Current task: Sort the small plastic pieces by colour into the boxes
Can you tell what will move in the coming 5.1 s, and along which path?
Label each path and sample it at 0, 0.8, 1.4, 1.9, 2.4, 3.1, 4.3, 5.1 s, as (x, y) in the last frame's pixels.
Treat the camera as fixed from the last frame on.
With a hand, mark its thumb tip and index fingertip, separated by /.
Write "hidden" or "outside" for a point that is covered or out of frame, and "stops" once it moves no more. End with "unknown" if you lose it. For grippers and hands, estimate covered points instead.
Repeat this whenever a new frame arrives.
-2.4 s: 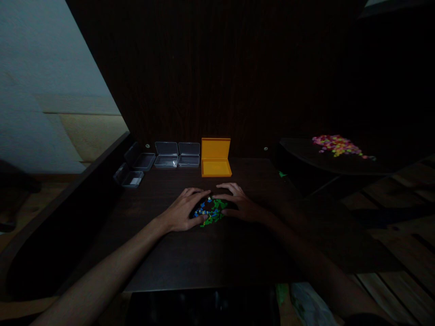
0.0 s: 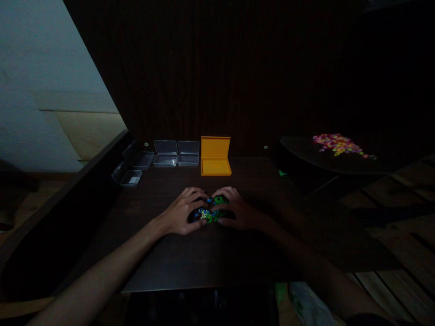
left hand: (205, 223)/(211, 210) (207, 228)/(213, 214) (209, 225)/(216, 206) (210, 225)/(215, 206) (207, 225)/(214, 209) (206, 233)/(218, 218) (205, 230)/(211, 220) (205, 226)/(210, 217)
right hand: (217, 224)/(210, 213) (222, 219)/(215, 210) (223, 216)/(219, 209) (222, 220)/(216, 212) (220, 224)/(212, 212) (223, 220)/(218, 212) (220, 228)/(214, 221) (219, 220)/(216, 214)

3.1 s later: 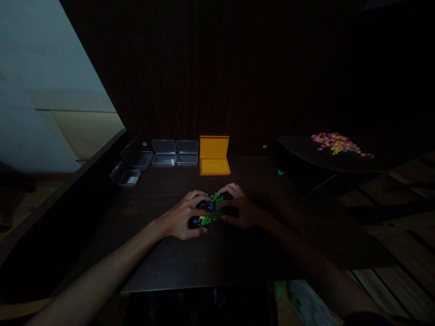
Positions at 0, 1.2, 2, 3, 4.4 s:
right hand: (222, 219)/(217, 211) (220, 227)/(213, 220) (218, 219)/(215, 214) (215, 225)/(210, 218) (217, 222)/(212, 215)

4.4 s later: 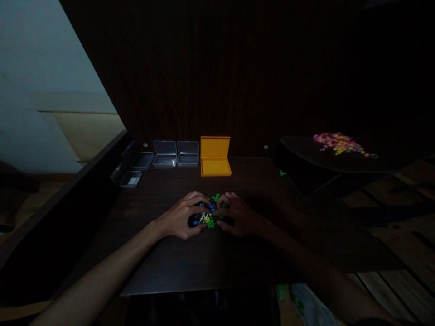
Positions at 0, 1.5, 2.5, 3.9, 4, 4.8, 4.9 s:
left hand: (204, 226)/(213, 216) (196, 209)/(205, 205) (200, 224)/(213, 207) (195, 222)/(211, 198) (194, 219)/(208, 195) (199, 228)/(208, 195) (198, 225)/(208, 195)
right hand: (218, 223)/(213, 216) (215, 234)/(209, 224) (215, 233)/(209, 221) (217, 243)/(210, 229) (217, 242)/(211, 228) (215, 230)/(210, 212) (216, 227)/(212, 211)

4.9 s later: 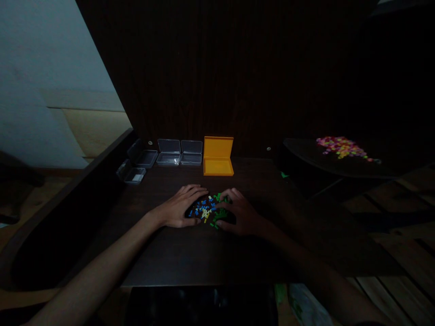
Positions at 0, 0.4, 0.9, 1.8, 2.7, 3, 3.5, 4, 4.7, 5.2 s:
left hand: (200, 223)/(210, 193) (204, 228)/(211, 194) (200, 215)/(210, 193) (198, 215)/(209, 192) (200, 212)/(209, 192) (195, 205)/(206, 188) (198, 211)/(207, 190) (204, 222)/(211, 193) (205, 222)/(211, 192) (208, 221)/(212, 192)
right hand: (217, 226)/(214, 210) (217, 225)/(213, 206) (216, 231)/(210, 214) (215, 235)/(206, 212) (214, 235)/(205, 213) (215, 233)/(208, 214) (216, 228)/(211, 211) (216, 228)/(212, 210) (215, 219)/(212, 202) (216, 214)/(214, 197)

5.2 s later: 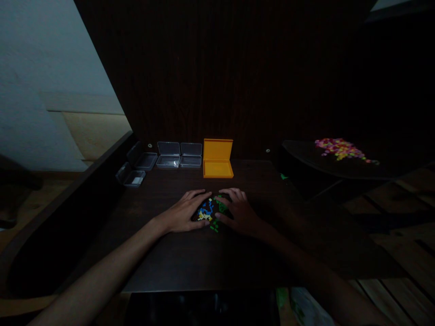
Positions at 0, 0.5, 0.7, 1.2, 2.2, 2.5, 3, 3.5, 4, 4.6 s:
left hand: (208, 224)/(212, 194) (211, 219)/(217, 204) (210, 219)/(219, 208) (208, 220)/(216, 214) (207, 219)/(214, 210) (207, 221)/(217, 209) (207, 221)/(216, 210) (208, 219)/(215, 209) (207, 210)/(212, 201) (200, 199)/(202, 194)
right hand: (216, 216)/(213, 199) (233, 200)/(222, 194) (230, 200)/(221, 196) (228, 204)/(223, 205) (227, 200)/(220, 199) (225, 200)/(220, 201) (226, 198)/(218, 196) (226, 199)/(218, 196) (225, 197)/(220, 198) (218, 199)/(217, 199)

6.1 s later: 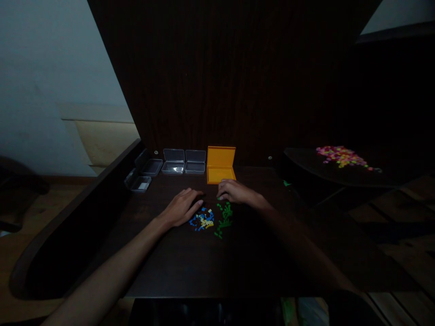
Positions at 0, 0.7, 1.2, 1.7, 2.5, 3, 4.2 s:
single green plastic piece: (218, 197) hidden hidden hidden hidden hidden (216, 175)
left hand: (202, 202)/(204, 196) (202, 202)/(205, 196) (201, 202)/(204, 196) (200, 196)/(202, 191) (214, 173)/(218, 172) (214, 177)/(218, 176) (213, 197)/(221, 199)
right hand: (221, 198)/(217, 200) (222, 181)/(221, 182) (219, 173)/(219, 175) (222, 173)/(218, 174) stops

